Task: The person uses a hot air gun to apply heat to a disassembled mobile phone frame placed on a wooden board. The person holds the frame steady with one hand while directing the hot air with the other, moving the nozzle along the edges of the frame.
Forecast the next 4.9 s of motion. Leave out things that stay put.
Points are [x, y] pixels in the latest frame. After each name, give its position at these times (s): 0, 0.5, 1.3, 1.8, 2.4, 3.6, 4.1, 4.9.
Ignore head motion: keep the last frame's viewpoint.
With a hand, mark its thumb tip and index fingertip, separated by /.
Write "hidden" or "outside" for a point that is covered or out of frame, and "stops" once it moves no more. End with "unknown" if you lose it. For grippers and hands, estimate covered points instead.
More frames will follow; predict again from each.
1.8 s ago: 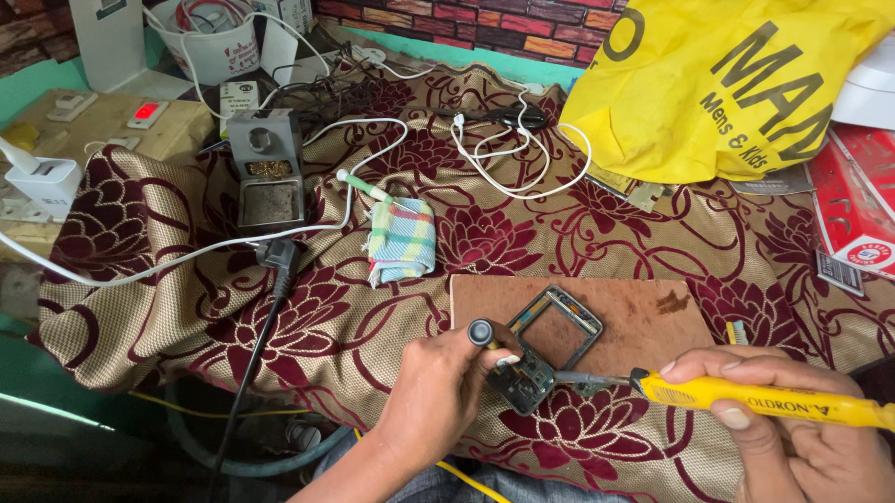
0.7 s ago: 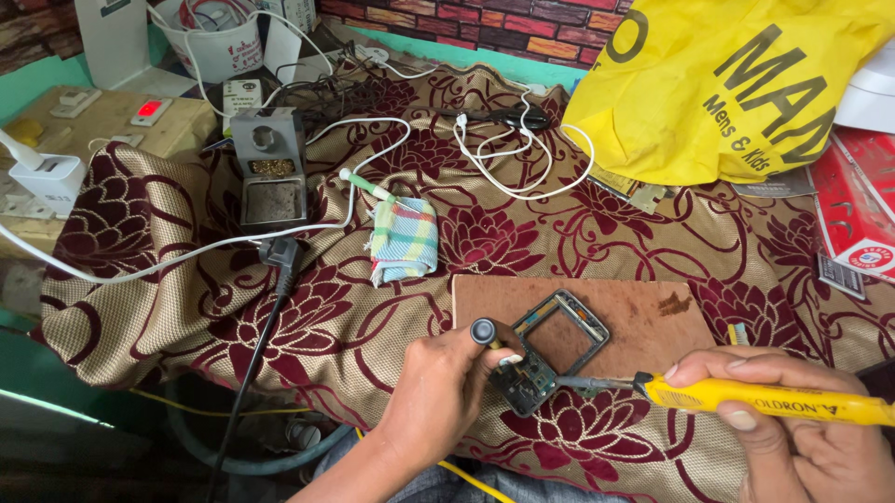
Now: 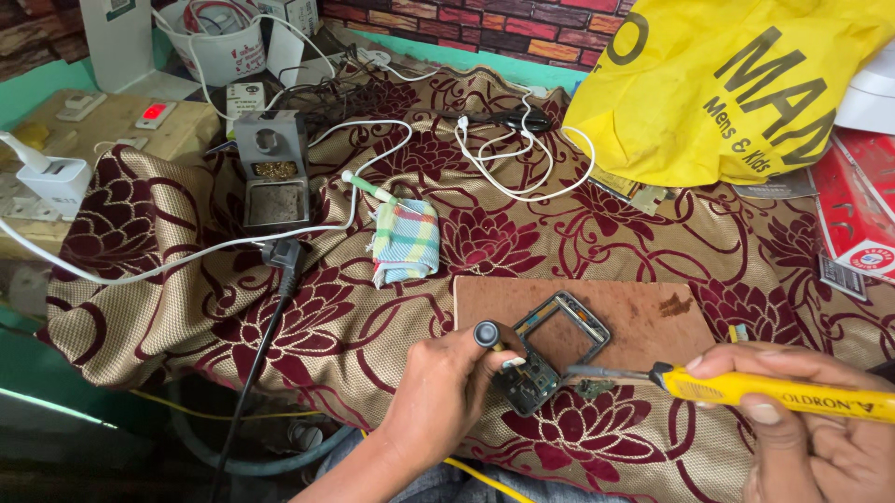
yellow soldering iron: [744, 390] [734, 393] [719, 425] [735, 397] [716, 386] [716, 398] [707, 397] [703, 399]
disassembled phone frame: [550, 354] [551, 354] [553, 358] [565, 383] [566, 364] [545, 347] stops
small screwdriver with round cap: [491, 338] [489, 337] [491, 335] [502, 348] [492, 348] [457, 324] [470, 335] [489, 355]
left hand: [511, 358]/[511, 348] [511, 355]/[512, 348] [508, 357]/[511, 347] [516, 367]/[512, 362] [512, 361]/[516, 355] [477, 331]/[484, 325] [493, 342]/[493, 337] [501, 363]/[505, 350]
right hand: [752, 387]/[756, 363] [733, 393]/[746, 362] [695, 438]/[681, 388] [725, 398]/[746, 368] [714, 377]/[748, 363] [721, 398]/[752, 377] [707, 397]/[735, 376] [700, 397]/[728, 377]

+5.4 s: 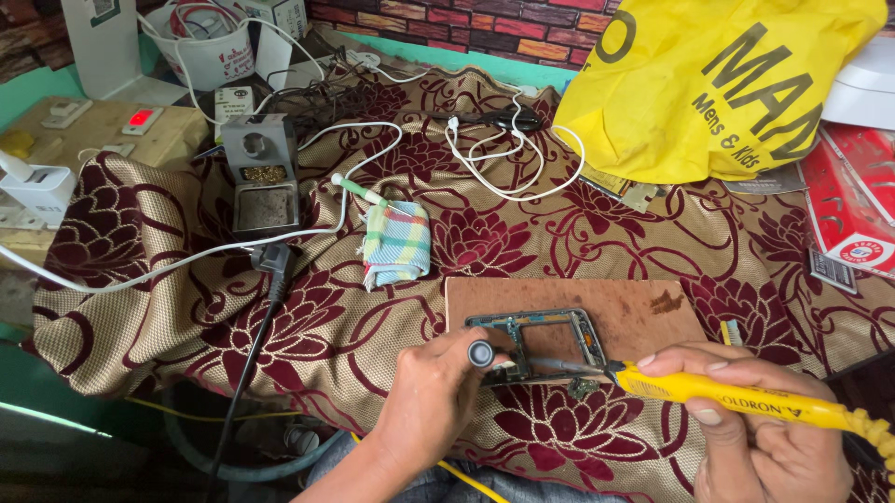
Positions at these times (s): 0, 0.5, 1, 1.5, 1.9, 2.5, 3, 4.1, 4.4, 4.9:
yellow soldering iron: [699, 390] [693, 389] [690, 391] [679, 397] [754, 363] [768, 350] [765, 347] [751, 353] [752, 353] [777, 350]
small screwdriver with round cap: [481, 355] [480, 349] [478, 350] [479, 358] [482, 360] [484, 363] [488, 362] [491, 370] stops
right hand: [703, 391]/[731, 367] [692, 390]/[716, 371] [679, 385]/[707, 363] [665, 396]/[703, 370] [772, 359]/[819, 350] [792, 342]/[807, 334] [791, 342]/[798, 339] [740, 353]/[793, 320] [747, 344]/[791, 324] [802, 344]/[836, 331]

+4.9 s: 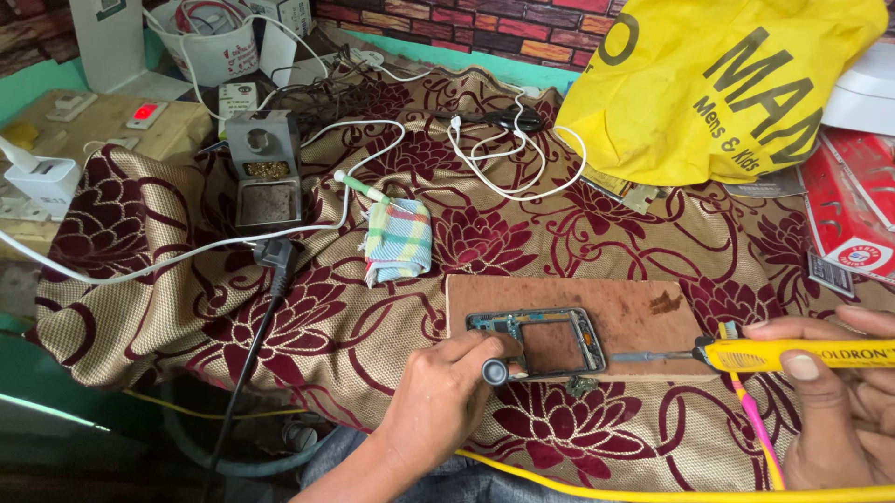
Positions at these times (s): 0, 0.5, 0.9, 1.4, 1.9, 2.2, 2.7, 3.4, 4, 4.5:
right hand: [801, 349]/[836, 337] [794, 344]/[827, 331] [789, 326]/[819, 311] [784, 332]/[814, 327] [819, 339]/[831, 336] [815, 337]/[834, 329] [801, 335]/[821, 330] [784, 360]/[811, 336] [808, 346]/[823, 346] [795, 339]/[804, 341]

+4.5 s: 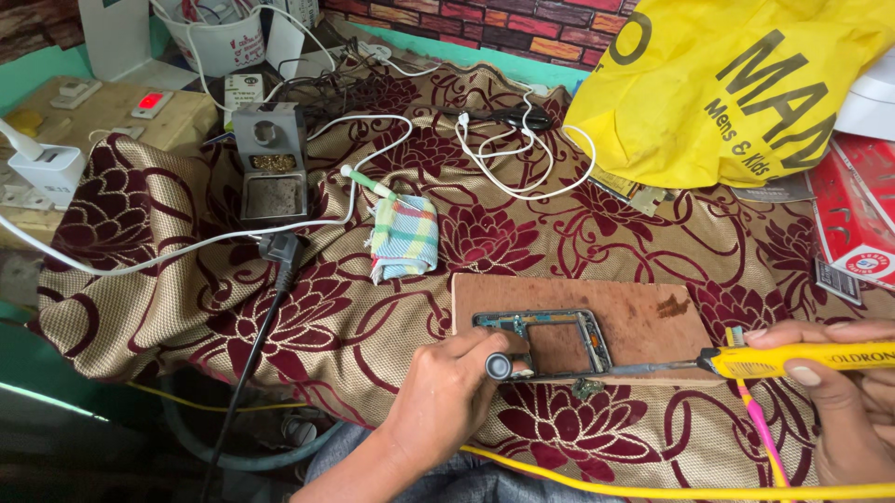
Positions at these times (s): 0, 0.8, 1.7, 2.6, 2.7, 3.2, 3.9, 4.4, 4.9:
right hand: [804, 344]/[813, 346] [822, 351]/[838, 348] [801, 359]/[819, 344] [817, 354]/[833, 351] [813, 353]/[829, 351] [827, 359]/[841, 353] [821, 356]/[838, 353] [819, 352]/[831, 351] [813, 356]/[843, 335]

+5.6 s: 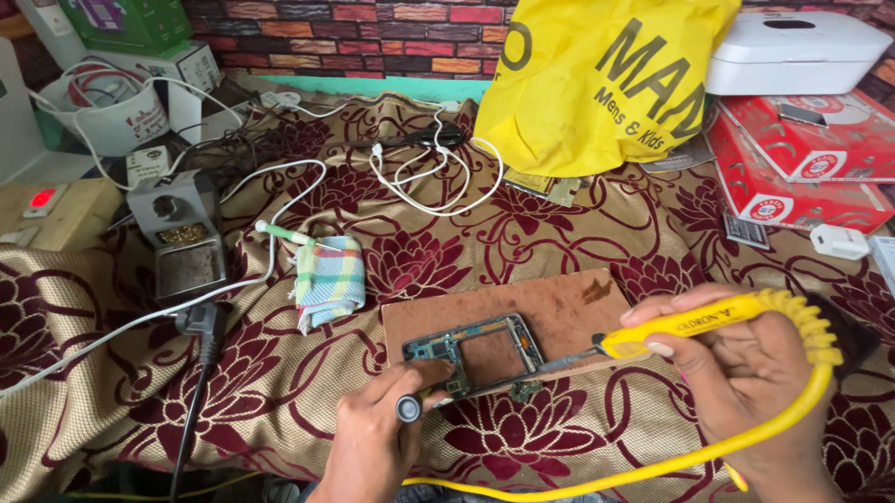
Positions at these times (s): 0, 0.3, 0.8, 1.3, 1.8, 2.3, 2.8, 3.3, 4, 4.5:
yellow soldering iron: [668, 327] [663, 334] [670, 335] [677, 339] [679, 341] [671, 347] [682, 343] [678, 341] [660, 384] [685, 320]
small screwdriver with round cap: [413, 405] [408, 407] [389, 407] [389, 407] [393, 408] [393, 410] [398, 410] [399, 408] [404, 415] [407, 416]
right hand: [667, 336]/[676, 307] [650, 344]/[660, 316] [663, 341]/[667, 316] [669, 343]/[673, 318] [676, 346]/[684, 316] [664, 356]/[670, 332] [681, 345]/[681, 325] [677, 347]/[678, 325] [652, 397]/[663, 375] [690, 315]/[709, 294]

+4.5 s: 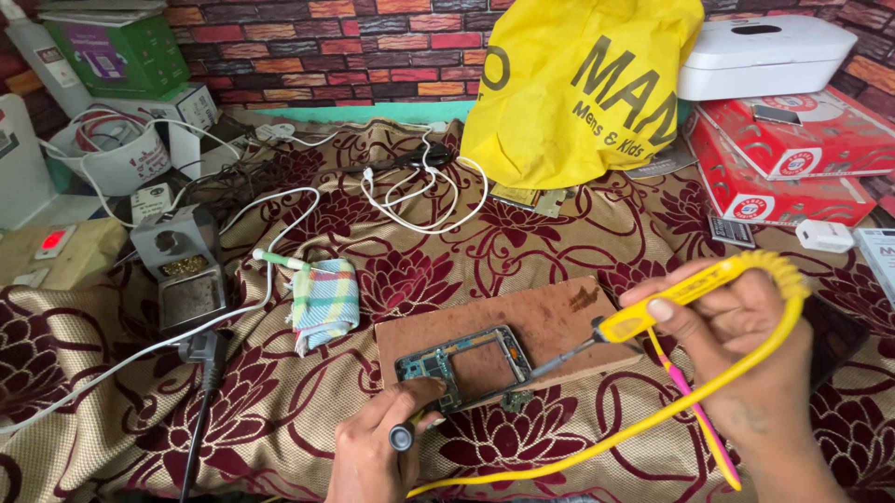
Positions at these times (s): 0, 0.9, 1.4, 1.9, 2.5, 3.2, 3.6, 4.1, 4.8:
yellow soldering iron: [657, 306] [659, 302] [656, 311] [646, 334] [656, 329] [650, 338] [625, 343] [651, 333] [643, 333]
small screwdriver with round cap: [406, 430] [407, 429] [411, 432] [445, 454] [433, 447] stops
left hand: [433, 413]/[434, 389] [433, 413]/[436, 390] [440, 414]/[434, 394] [446, 428]/[456, 404] stops
right hand: [661, 300]/[676, 278] [663, 297]/[677, 277] [657, 311]/[664, 289] [644, 338]/[643, 314] [655, 333]/[649, 319] [644, 343]/[643, 321] [628, 349]/[617, 326] [649, 338]/[644, 319] [645, 338]/[646, 310]

